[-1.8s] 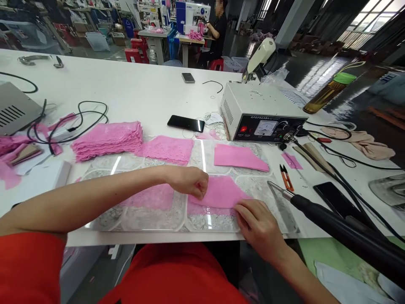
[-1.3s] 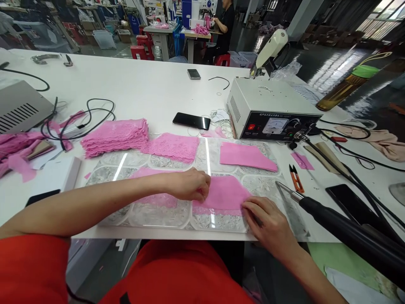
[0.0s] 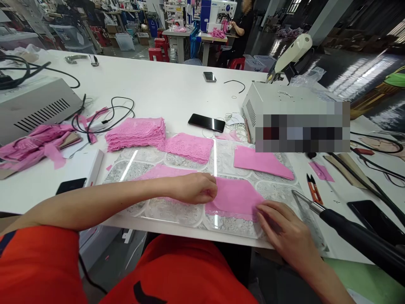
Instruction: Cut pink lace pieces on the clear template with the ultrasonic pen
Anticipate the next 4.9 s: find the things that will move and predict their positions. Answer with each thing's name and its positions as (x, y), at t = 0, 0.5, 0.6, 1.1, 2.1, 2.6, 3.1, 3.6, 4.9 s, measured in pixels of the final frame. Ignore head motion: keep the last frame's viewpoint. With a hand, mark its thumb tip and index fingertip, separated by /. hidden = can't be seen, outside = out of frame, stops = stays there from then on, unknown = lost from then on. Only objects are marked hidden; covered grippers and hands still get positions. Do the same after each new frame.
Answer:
black ultrasonic pen: (367, 245) (367, 245) (367, 245) (367, 245) (367, 245) (367, 245) outside outside outside
plain pink fabric piece: (234, 196) (231, 189) (232, 188) (194, 168) (171, 184) (167, 178) stops
left hand: (209, 197)/(209, 204) (207, 193)/(209, 197) (205, 193)/(208, 197) (189, 161)/(192, 176) (146, 176)/(149, 178) (181, 190)/(195, 187) (250, 214)/(273, 208) (248, 215)/(267, 214) unknown
right hand: (258, 214)/(255, 207) (250, 200)/(243, 197) (257, 196)/(250, 192) (193, 163)/(188, 167) (194, 200)/(188, 201) (286, 218)/(281, 216) (353, 238)/outside outside outside

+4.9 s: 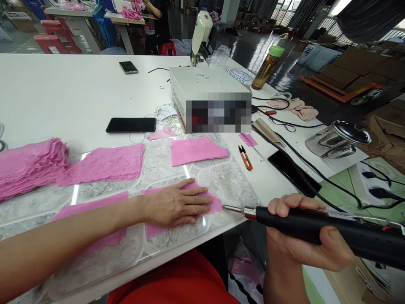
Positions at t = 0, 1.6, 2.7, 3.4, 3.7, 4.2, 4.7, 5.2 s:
black ultrasonic pen: (329, 232) (242, 239) (150, 289) (136, 300) (143, 295) outside outside outside
right hand: (321, 222)/(304, 206) (282, 237)/(260, 215) (194, 255)/(182, 232) (185, 258)/(175, 242) (194, 255)/(185, 232) (157, 264)/(148, 237) (132, 284)/(121, 259) (148, 277)/(142, 245)

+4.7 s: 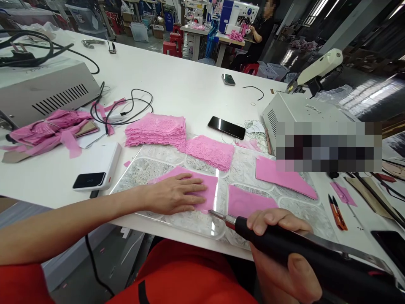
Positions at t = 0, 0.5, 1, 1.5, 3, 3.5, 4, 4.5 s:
black ultrasonic pen: (310, 255) (309, 252) (307, 246) (309, 247) (274, 226) (220, 208) (223, 202) (241, 209)
left hand: (193, 209)/(205, 202) (193, 211)/(205, 205) (191, 210)/(207, 207) (191, 209)/(206, 209) (156, 188)/(174, 189) (144, 184)/(164, 189) (143, 179)/(152, 185) (153, 184)/(175, 186)
right hand: (296, 254)/(285, 229) (306, 257)/(293, 228) (303, 254)/(290, 225) (310, 253)/(293, 224) (291, 233)/(278, 210) (217, 202)/(213, 184) (220, 197)/(215, 178) (242, 210)/(234, 189)

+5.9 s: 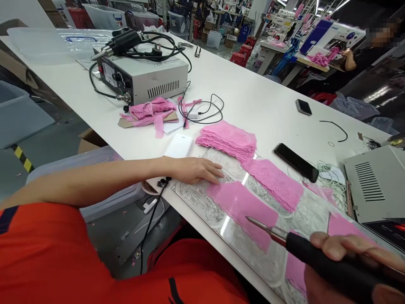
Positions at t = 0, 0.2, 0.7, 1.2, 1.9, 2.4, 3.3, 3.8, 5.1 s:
black ultrasonic pen: hidden (335, 257) (310, 237) (298, 228) (285, 216) (282, 213) (361, 222) outside outside
left hand: (204, 176)/(220, 188) (202, 182)/(215, 191) (199, 183)/(210, 196) (197, 183)/(206, 198) (196, 183)/(205, 195) (195, 182)/(204, 195) (221, 197)/(234, 198) (250, 221)/(261, 217) (257, 229)/(269, 221)

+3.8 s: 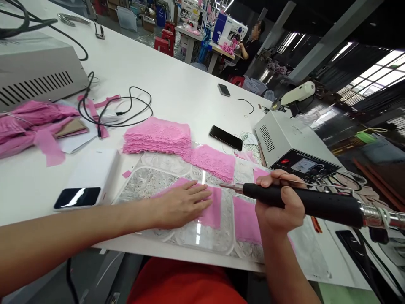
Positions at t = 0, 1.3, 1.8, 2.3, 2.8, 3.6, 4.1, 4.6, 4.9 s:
black ultrasonic pen: (309, 203) (308, 206) (309, 204) (255, 181) (246, 177) (246, 180) (240, 184) (255, 187) (255, 187)
left hand: (201, 215)/(210, 204) (208, 219)/(217, 204) (204, 222)/(213, 205) (179, 236)/(186, 211) (162, 241)/(174, 215) (158, 246)/(169, 219) (155, 250)/(166, 223) (156, 244)/(167, 218) (153, 245)/(166, 220)
right hand: (282, 189)/(282, 180) (280, 193)/(282, 188) (282, 190)/(283, 183) (231, 172)/(232, 165) (223, 169)/(225, 162) (221, 171)/(223, 166) (215, 177)/(216, 171) (231, 180)/(231, 172) (231, 179)/(231, 172)

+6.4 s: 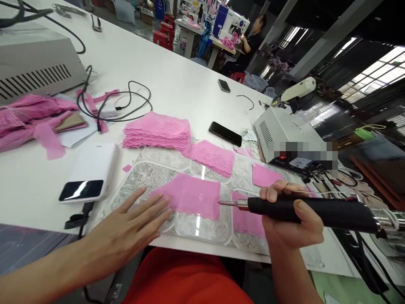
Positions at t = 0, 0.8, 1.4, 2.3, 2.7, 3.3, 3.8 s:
black ultrasonic pen: (316, 212) (338, 231) (339, 229) (324, 221) stops
left hand: (155, 227)/(173, 215) (214, 201)/(220, 192) (219, 214)/(222, 192) (218, 214)/(222, 193) (218, 214)/(223, 190) stops
right hand: (293, 202)/(287, 190) (308, 220)/(306, 208) (306, 218)/(305, 205) (295, 210)/(295, 200) (292, 205)/(291, 201) (295, 208)/(292, 201) (292, 208)/(291, 202)

